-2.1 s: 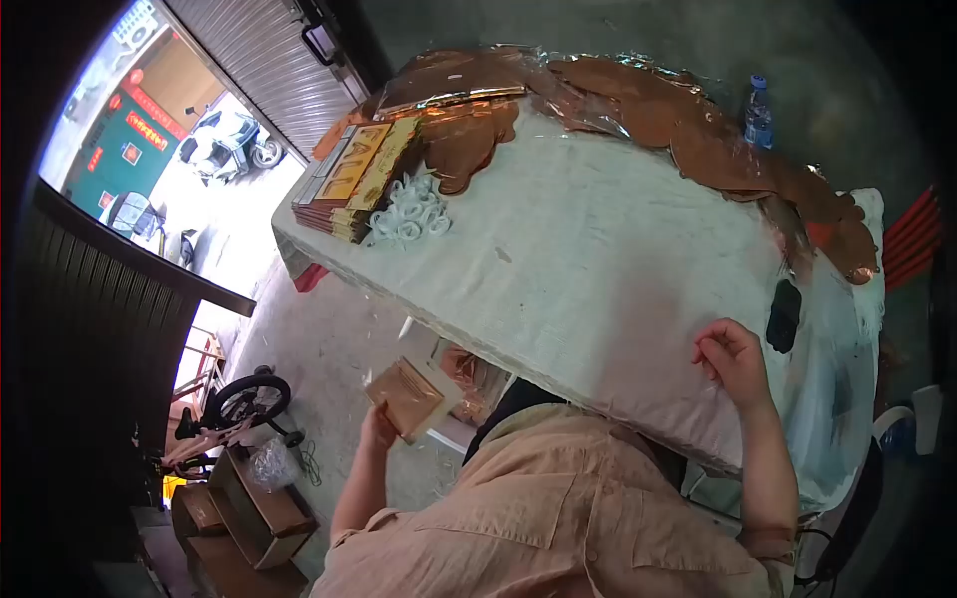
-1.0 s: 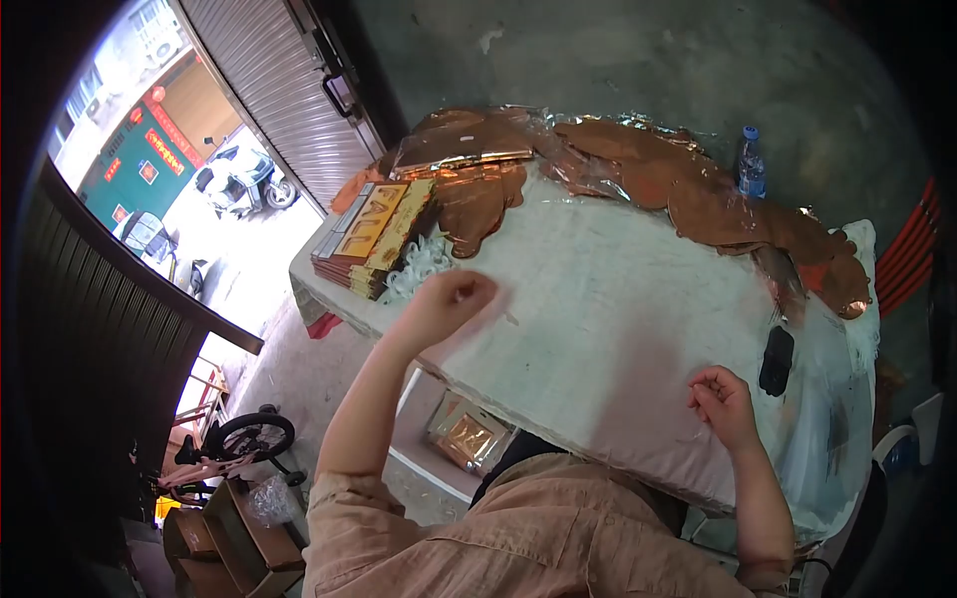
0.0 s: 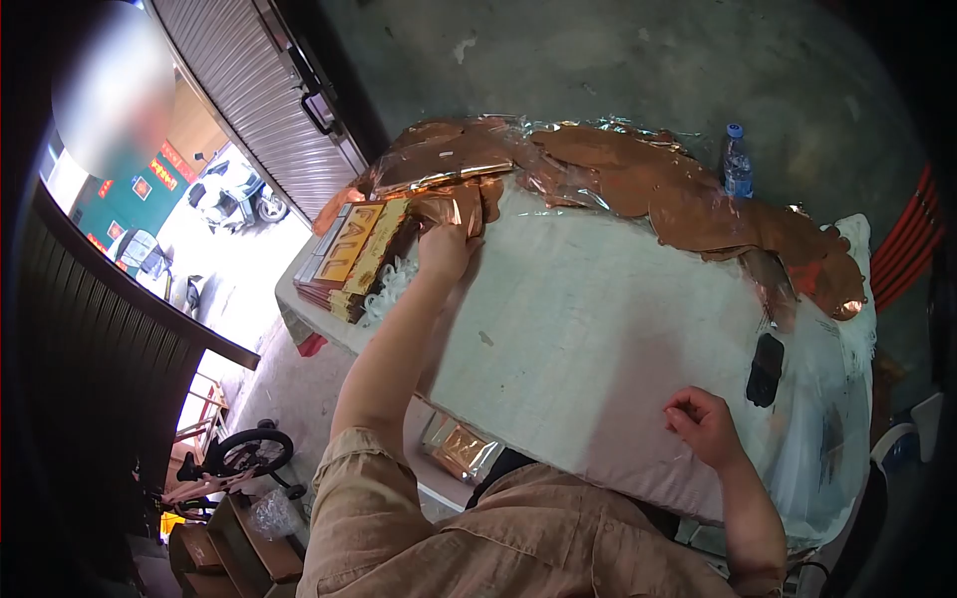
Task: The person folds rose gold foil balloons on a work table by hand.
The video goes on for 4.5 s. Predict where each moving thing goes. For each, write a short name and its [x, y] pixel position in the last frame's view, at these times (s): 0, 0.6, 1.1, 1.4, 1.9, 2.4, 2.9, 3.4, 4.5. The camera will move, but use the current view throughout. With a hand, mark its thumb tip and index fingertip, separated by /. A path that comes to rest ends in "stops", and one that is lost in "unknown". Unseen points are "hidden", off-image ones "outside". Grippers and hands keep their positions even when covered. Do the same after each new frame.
rose gold letter A foil balloon: [455, 206] [460, 208] [435, 158] [409, 144] [371, 85] [565, 209] [650, 331] [643, 328] [604, 385]
left hand: [466, 240]/[458, 244] [452, 181]/[446, 181] [411, 111]/[409, 110] [373, 80]/[369, 85] outside [590, 333]/[599, 318] [647, 378]/[669, 351] [554, 269]/[548, 263] [500, 427]/[509, 404]
right hand: [670, 412]/[668, 411] [669, 412]/[668, 411] [669, 412]/[668, 410] [668, 413]/[668, 411] [670, 411]/[669, 409] [677, 404]/[678, 384] [683, 405]/[680, 380] [734, 361]/[736, 353] [740, 403]/[730, 377]

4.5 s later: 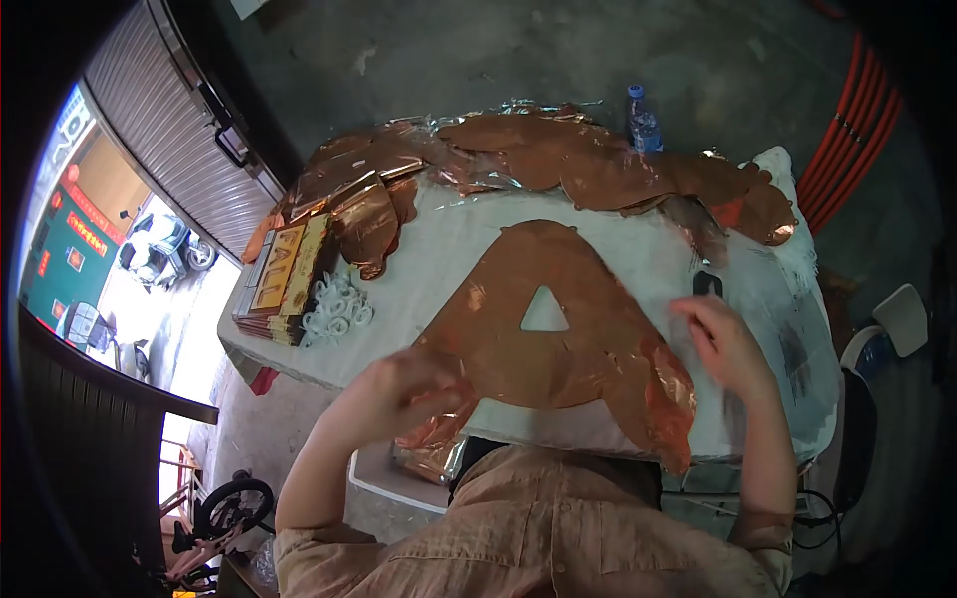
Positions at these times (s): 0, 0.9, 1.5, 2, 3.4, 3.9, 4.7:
rose gold letter F foil balloon: [526, 144] [526, 144] [526, 144] [525, 140] [519, 142] [499, 122] [593, 57]
left hand: [453, 409]/[457, 385] [518, 292]/[525, 262] [523, 275]/[530, 245] [524, 275]/[531, 242] unknown
right hand: [687, 337]/[669, 315] [592, 345]/[593, 295] [516, 171]/[518, 158] [496, 156]/[504, 151] [471, 150]/[483, 157] [480, 96]/[491, 102] outside

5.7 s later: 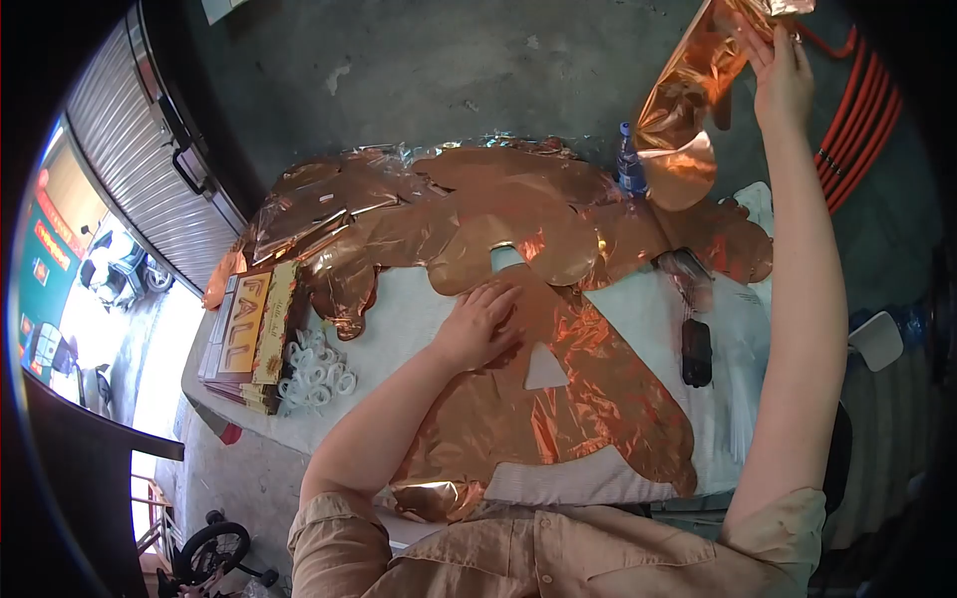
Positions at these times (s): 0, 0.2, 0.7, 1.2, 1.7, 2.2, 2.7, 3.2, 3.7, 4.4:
rose gold letter F foil balloon: [691, 90] [644, 68] [560, 350] [566, 390] [547, 376] [550, 370] [564, 359] [564, 359] [566, 317] [557, 345]
rose gold letter F foil balloon: [501, 232] [501, 232] [501, 232] [501, 232] [501, 232] [501, 232] [497, 248] [478, 232] [497, 148] [495, 187]
left hand: [517, 330]/[517, 297] [515, 338]/[519, 303] [463, 342]/[470, 302] [401, 325]/[402, 321] [434, 350]/[431, 334] [518, 409]/[523, 403] [510, 294]/[505, 270] [464, 212]/[455, 208] [496, 130]/[488, 119] [481, 364]/[493, 334]
right hand: [775, 30]/[757, 19] [740, 65]/[703, 58] [603, 446]/[586, 430] [627, 502]/[594, 490] [556, 443]/[547, 397] [555, 456]/[549, 396] [674, 484]/[667, 484] [697, 504]/[690, 473] [561, 427]/[552, 380] [539, 448]/[532, 392]

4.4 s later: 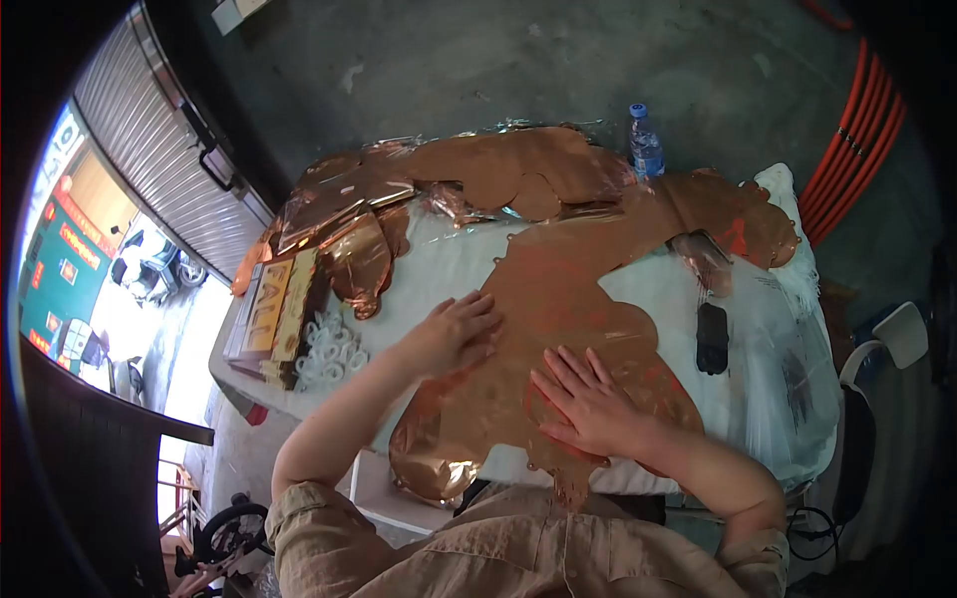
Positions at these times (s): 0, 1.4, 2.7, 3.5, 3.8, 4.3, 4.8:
rose gold letter F foil balloon: [565, 326] [560, 362] [551, 373] stops
rose gold letter L foil balloon: [697, 203] [697, 203] [682, 172] [675, 202] stops
left hand: [487, 343]/[501, 315] [516, 354]/[522, 328] [513, 350]/[522, 318] stops
right hand: [542, 430]/[537, 372] [499, 476]/[509, 408] [694, 174]/[700, 183] [573, 234]/[581, 234] [579, 226]/[586, 228] [586, 226]/[585, 226] [577, 231]/[589, 231]

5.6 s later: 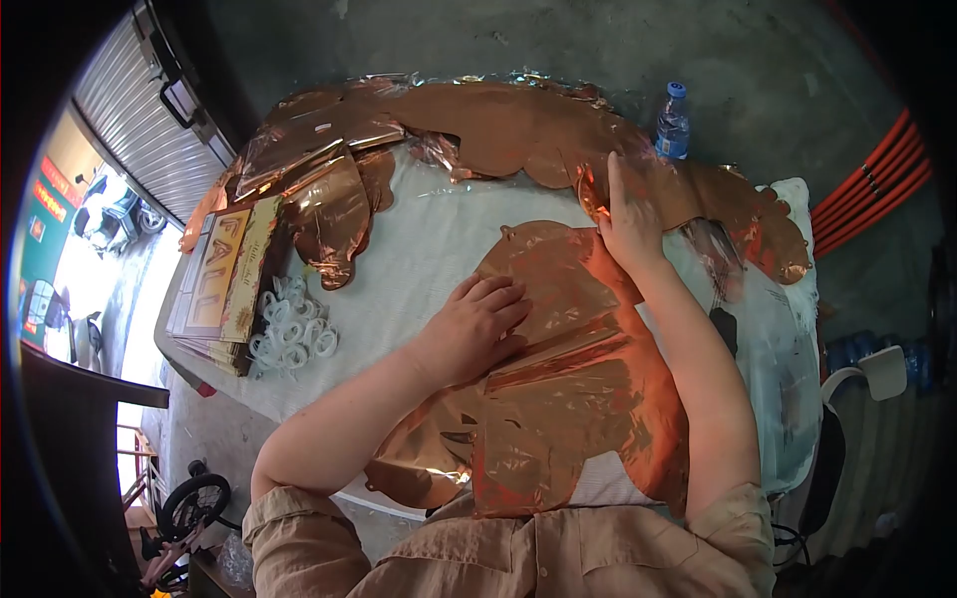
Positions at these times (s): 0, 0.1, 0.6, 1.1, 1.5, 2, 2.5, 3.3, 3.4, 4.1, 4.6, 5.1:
rose gold letter L foil balloon: [691, 194] [693, 196] [740, 160] [863, 114] [622, 398] [577, 427] [557, 400] [544, 401] [543, 401] [533, 406] [541, 406] [542, 404]
right hand: [603, 207]/[612, 161] [608, 209]/[612, 172] [780, 143]/[774, 152] unknown

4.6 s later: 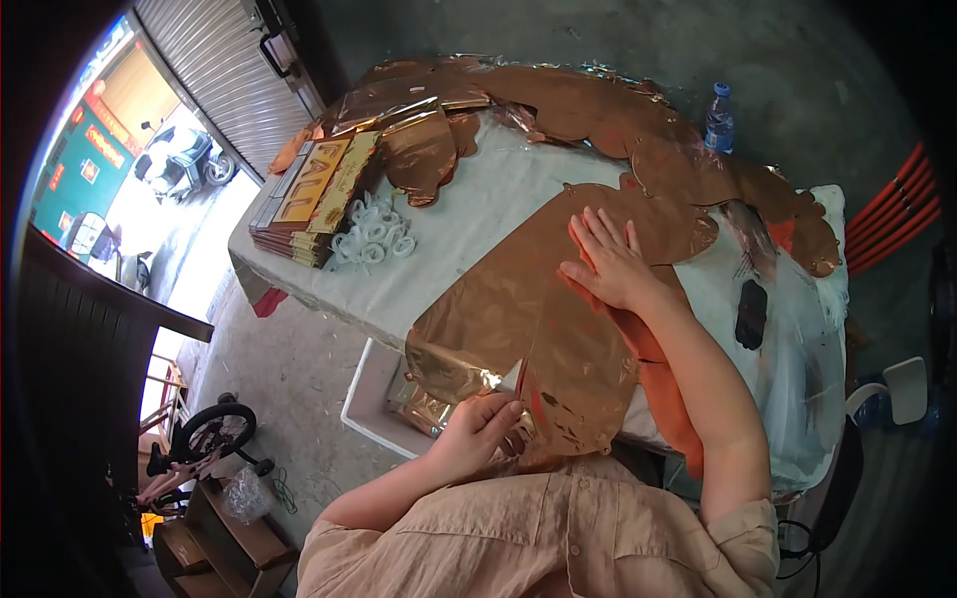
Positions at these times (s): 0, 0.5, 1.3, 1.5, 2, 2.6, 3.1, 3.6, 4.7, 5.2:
rose gold letter L foil balloon: [586, 326] [587, 323] [587, 320] [587, 319] [586, 319] [585, 319] [585, 318] [586, 315] [583, 309] [584, 304]
left hand: [515, 405]/[525, 414] [524, 410]/[526, 423] [525, 410]/[524, 423] [524, 407]/[521, 422] [525, 411]/[519, 430] [522, 407]/[516, 423] [522, 405]/[518, 424] [519, 416]/[511, 434] [570, 215]/[576, 206] [574, 212]/[577, 208]

